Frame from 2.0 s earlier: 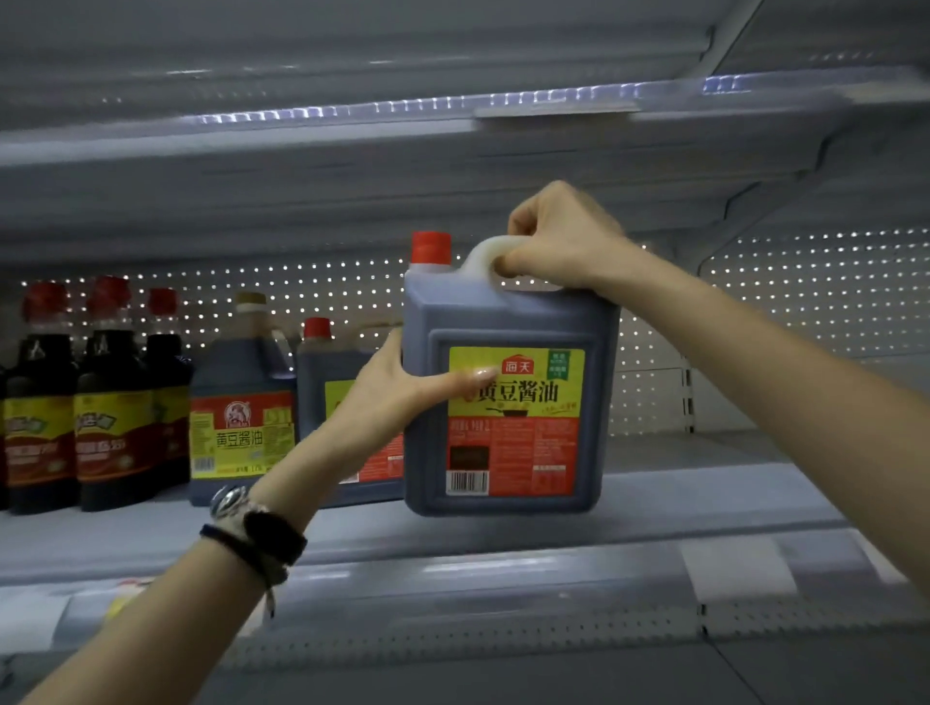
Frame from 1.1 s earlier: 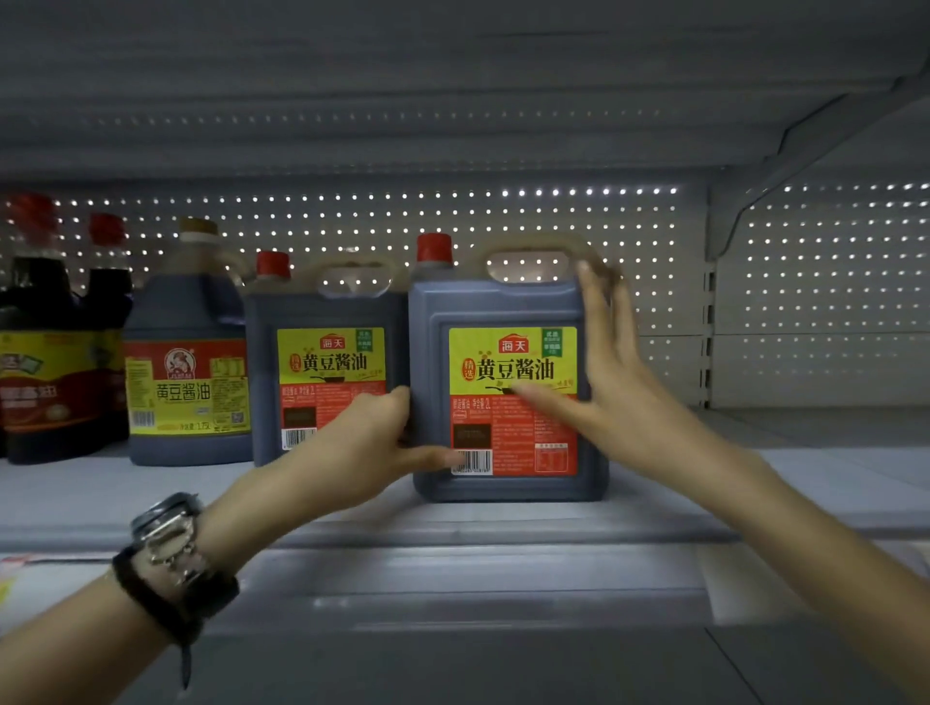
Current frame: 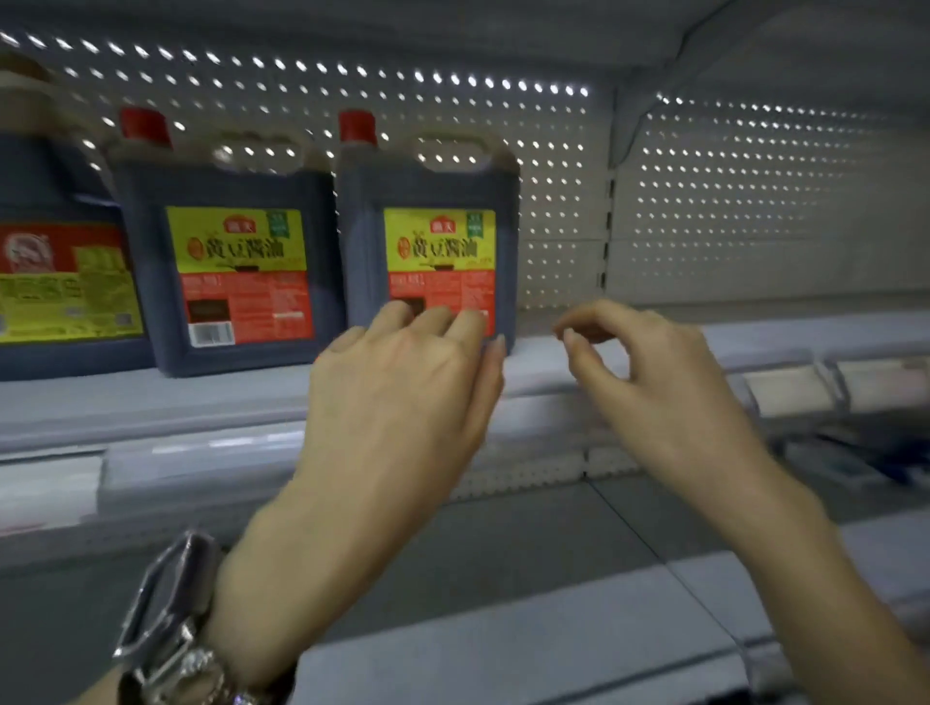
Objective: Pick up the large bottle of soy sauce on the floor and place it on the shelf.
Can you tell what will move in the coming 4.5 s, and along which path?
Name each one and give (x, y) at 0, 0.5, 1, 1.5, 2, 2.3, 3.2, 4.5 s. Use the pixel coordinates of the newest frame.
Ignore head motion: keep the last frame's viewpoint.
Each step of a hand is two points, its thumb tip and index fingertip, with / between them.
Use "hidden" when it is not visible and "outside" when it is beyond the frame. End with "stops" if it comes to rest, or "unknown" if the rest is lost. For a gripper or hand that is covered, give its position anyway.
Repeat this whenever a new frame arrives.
left hand: (493, 337)/(456, 367) outside unknown
right hand: (566, 328)/(545, 326) outside unknown

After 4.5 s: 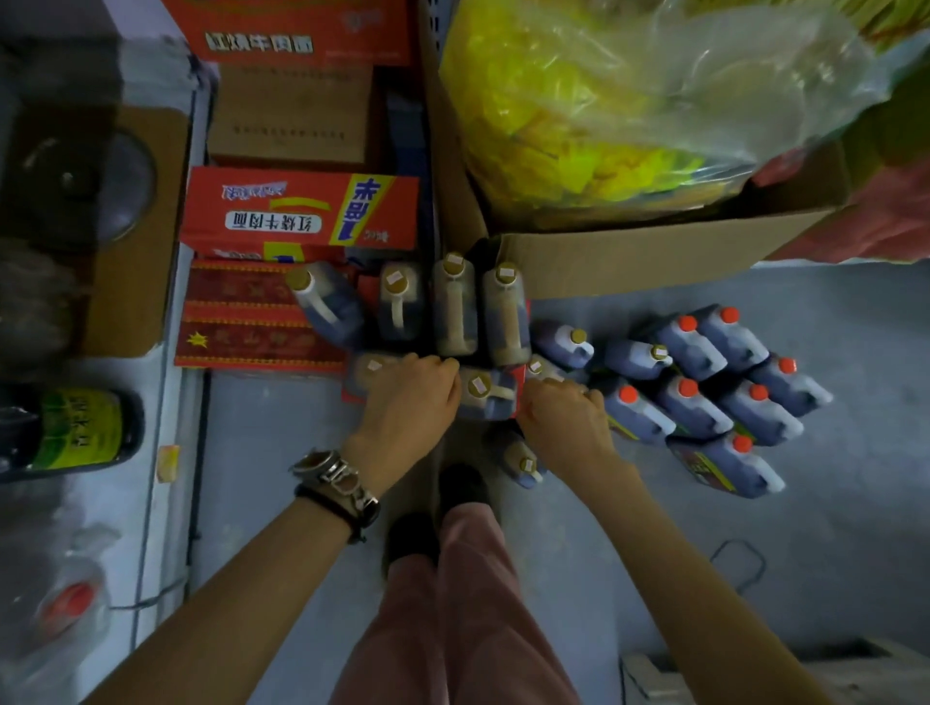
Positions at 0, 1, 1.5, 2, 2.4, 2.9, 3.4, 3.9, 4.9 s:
tapered soy sauce jug with gold cap: (485, 394) (485, 398) (487, 400) (498, 395) (497, 383) (482, 390) (419, 365) hidden hidden
left hand: (449, 383)/(440, 396) (471, 409)/(472, 363) (478, 404)/(474, 363) (482, 415)/(478, 354) (481, 425)/(464, 347) (459, 439)/(427, 358) (386, 430)/(322, 320) unknown
right hand: (531, 393)/(532, 393) (495, 395)/(495, 385) (486, 401)/(485, 400) (502, 390)/(500, 396) (514, 380)/(516, 390) (497, 395)/(510, 400) (436, 348)/(441, 338) unknown

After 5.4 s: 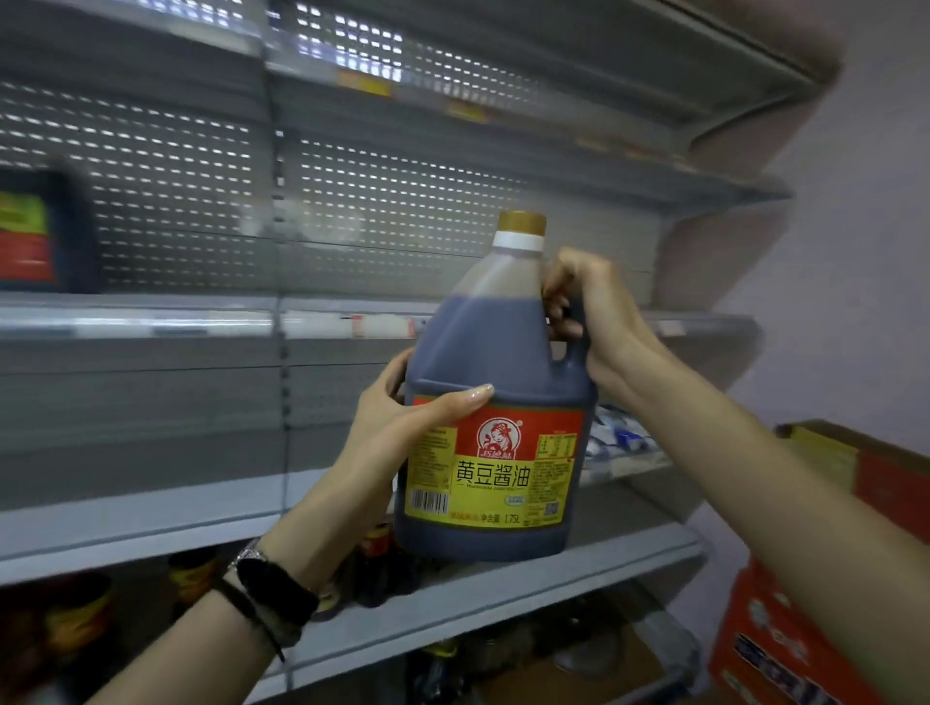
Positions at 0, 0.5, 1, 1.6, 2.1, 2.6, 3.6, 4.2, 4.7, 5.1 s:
tapered soy sauce jug with gold cap: (497, 407) (264, 388) (128, 332) (128, 247) (121, 207) (152, 236) (147, 229) (138, 222) stops
left hand: (487, 405)/(450, 349) (212, 372)/(193, 302) (40, 308)/(44, 237) (78, 216)/(58, 174) (89, 175)/(64, 149) (112, 207)/(109, 205) (111, 287)/(108, 270) (115, 232)/(87, 241) (199, 276)/(187, 287) (242, 368)/(236, 381)
right hand: (541, 283)/(556, 294) (311, 246)/(324, 247) (162, 201)/(156, 200) (147, 139)/(151, 148) (133, 117)/(135, 119) (159, 159)/(158, 159) (148, 287)/(176, 245) (205, 271)/(210, 276) (242, 295)/(248, 305) (262, 395)/(272, 409)

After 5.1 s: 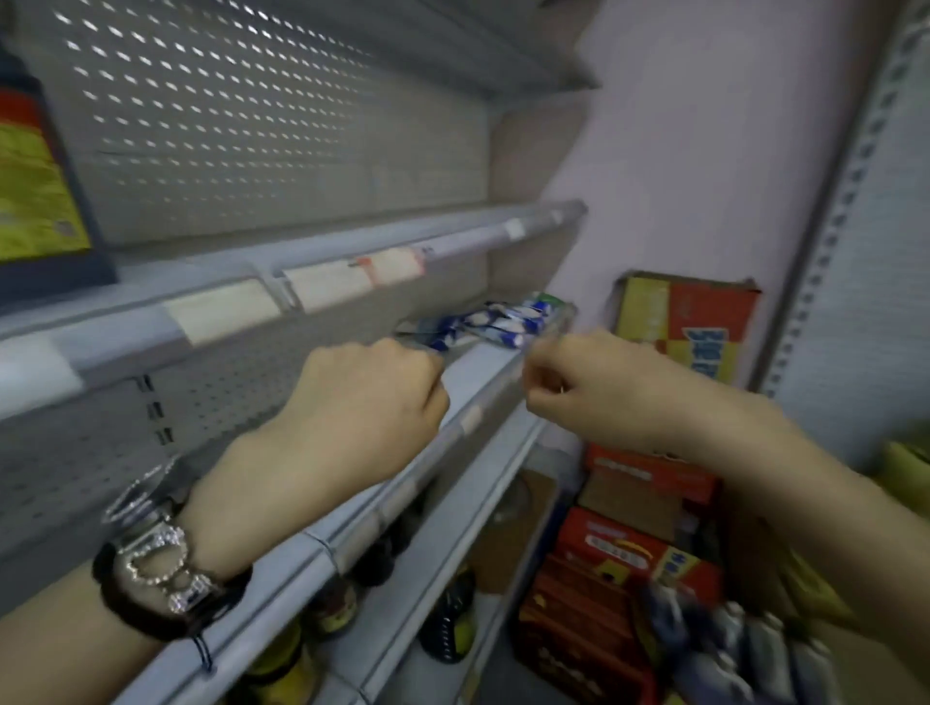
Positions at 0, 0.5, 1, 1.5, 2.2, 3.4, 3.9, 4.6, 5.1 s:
tapered soy sauce jug with gold cap: (709, 679) (709, 679) (709, 679) (709, 679) (709, 679) (726, 693) (727, 690) (745, 653) (763, 583)
left hand: (450, 363)/(423, 387) (803, 520)/(760, 525) outside/(916, 589) (835, 481)/(810, 494) (758, 539)/(743, 545) outside/(725, 662) outside/(718, 659) (734, 690)/(724, 636) (742, 613)/(731, 564)
right hand: (513, 387)/(528, 399) (859, 566)/(860, 566) outside (896, 525)/(911, 534) (807, 574)/(806, 565) (735, 704)/(736, 694) (734, 696)/(732, 696) (761, 649)/(776, 653) (781, 567)/(799, 573)

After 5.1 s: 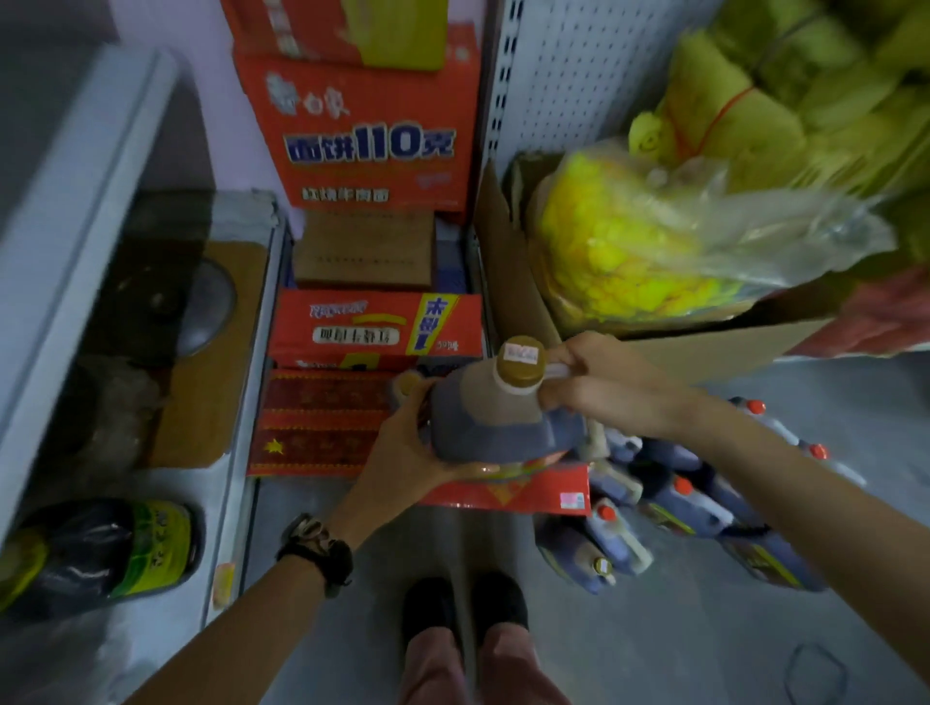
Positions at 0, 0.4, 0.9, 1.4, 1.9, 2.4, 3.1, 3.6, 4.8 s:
tapered soy sauce jug with gold cap: (501, 414) (524, 232) hidden hidden hidden hidden hidden hidden hidden
left hand: (475, 459)/(453, 381) (497, 359)/(385, 168) unknown
right hand: (529, 401)/(559, 400) (709, 56)/(710, 105) unknown

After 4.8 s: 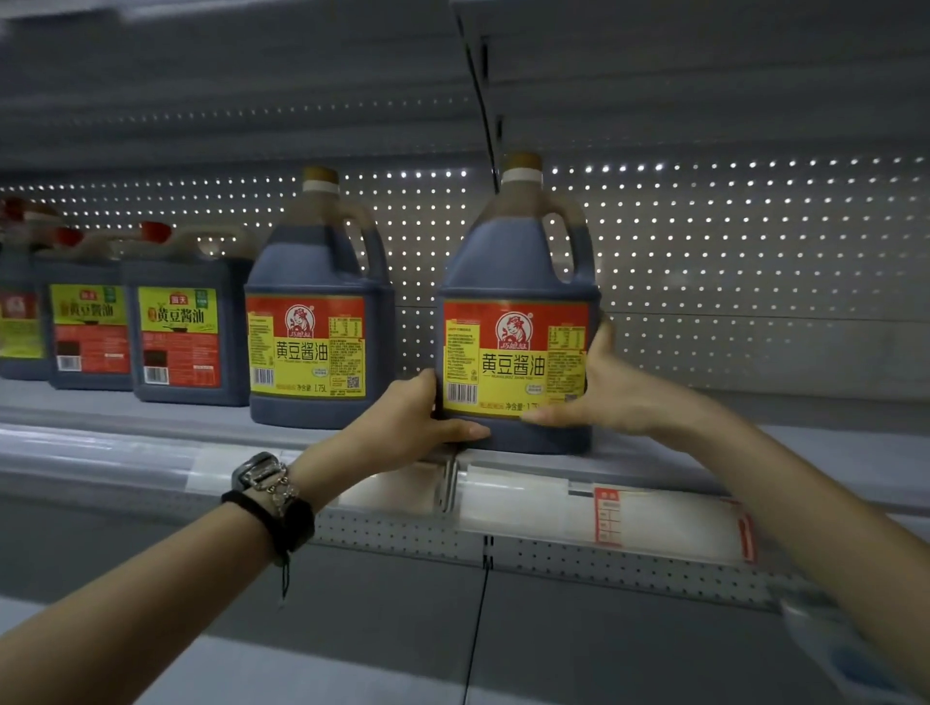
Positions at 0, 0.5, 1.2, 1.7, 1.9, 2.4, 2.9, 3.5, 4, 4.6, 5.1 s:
tapered soy sauce jug with gold cap: (517, 320) (504, 316) (493, 323) (493, 323) (493, 323) (493, 323) hidden hidden hidden hidden hidden
left hand: (484, 427)/(465, 396) (473, 407)/(446, 386) (468, 360)/(456, 366) (658, 574)/(620, 576) outside/(733, 694) outside unknown
right hand: (524, 418)/(583, 314) (509, 401)/(562, 330) (619, 388)/(609, 398) (735, 624)/(720, 631) outside outside unknown

